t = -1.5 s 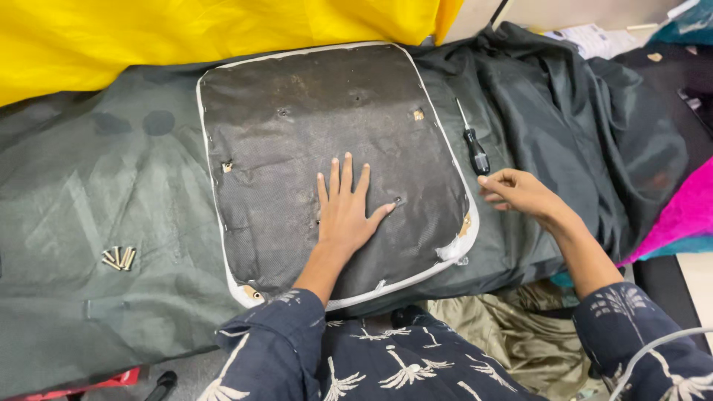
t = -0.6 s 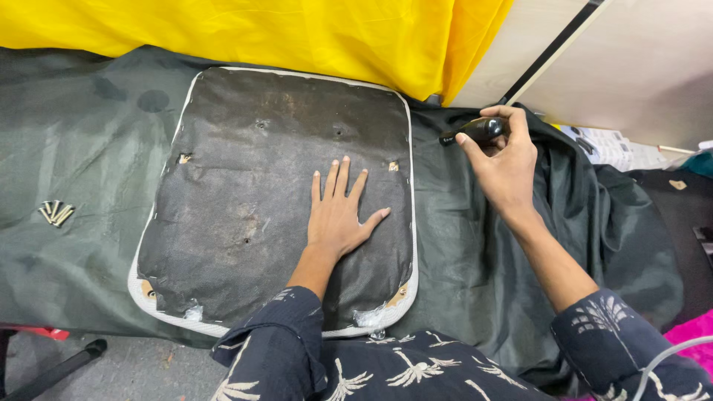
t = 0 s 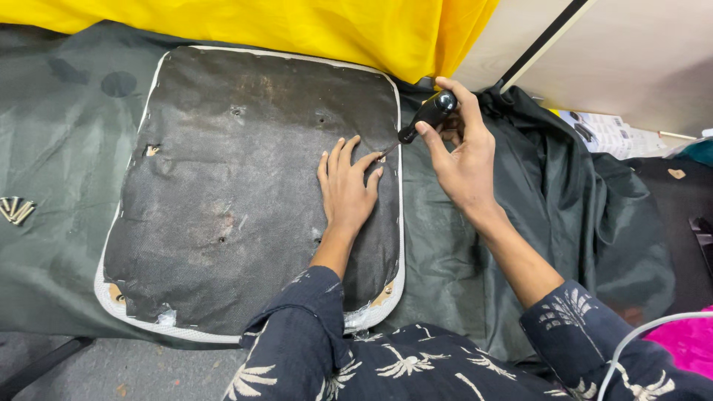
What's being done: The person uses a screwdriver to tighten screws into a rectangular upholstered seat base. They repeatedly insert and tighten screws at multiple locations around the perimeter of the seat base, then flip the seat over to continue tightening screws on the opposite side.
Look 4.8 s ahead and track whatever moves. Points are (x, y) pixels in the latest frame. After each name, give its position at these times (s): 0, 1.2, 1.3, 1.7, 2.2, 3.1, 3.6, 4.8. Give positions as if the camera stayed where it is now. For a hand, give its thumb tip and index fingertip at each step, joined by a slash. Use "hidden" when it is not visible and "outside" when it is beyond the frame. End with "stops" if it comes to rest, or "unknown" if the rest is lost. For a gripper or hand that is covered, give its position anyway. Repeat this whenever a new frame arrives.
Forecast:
black-handled screwdriver: (417, 127) (432, 126) (432, 120) (424, 132) (428, 126) (416, 128) (410, 130) (409, 125)
right hand: (419, 127)/(441, 83) (443, 114)/(454, 97) (449, 105)/(455, 87) (417, 110)/(438, 99) (429, 98)/(437, 91) (414, 104)/(430, 87) (397, 97)/(409, 89) (400, 98)/(418, 82)

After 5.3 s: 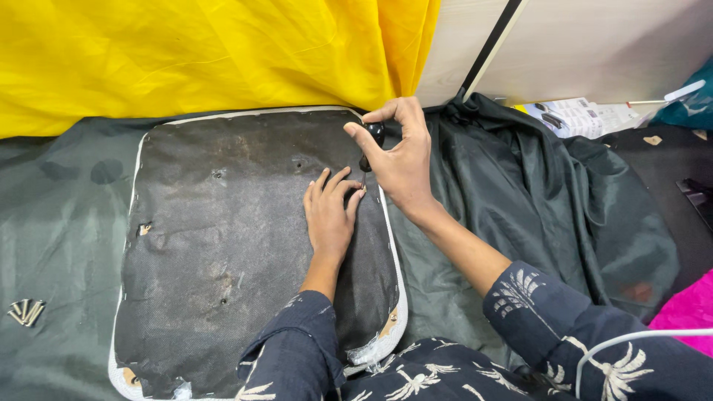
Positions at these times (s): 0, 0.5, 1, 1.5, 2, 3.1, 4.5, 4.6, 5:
right hand: (354, 127)/(373, 119) (353, 125)/(359, 114) (354, 120)/(355, 105) (353, 123)/(357, 111) (352, 129)/(371, 112) (379, 118)/(381, 102) (364, 129)/(379, 115) (359, 132)/(370, 118) (374, 123)/(385, 109)

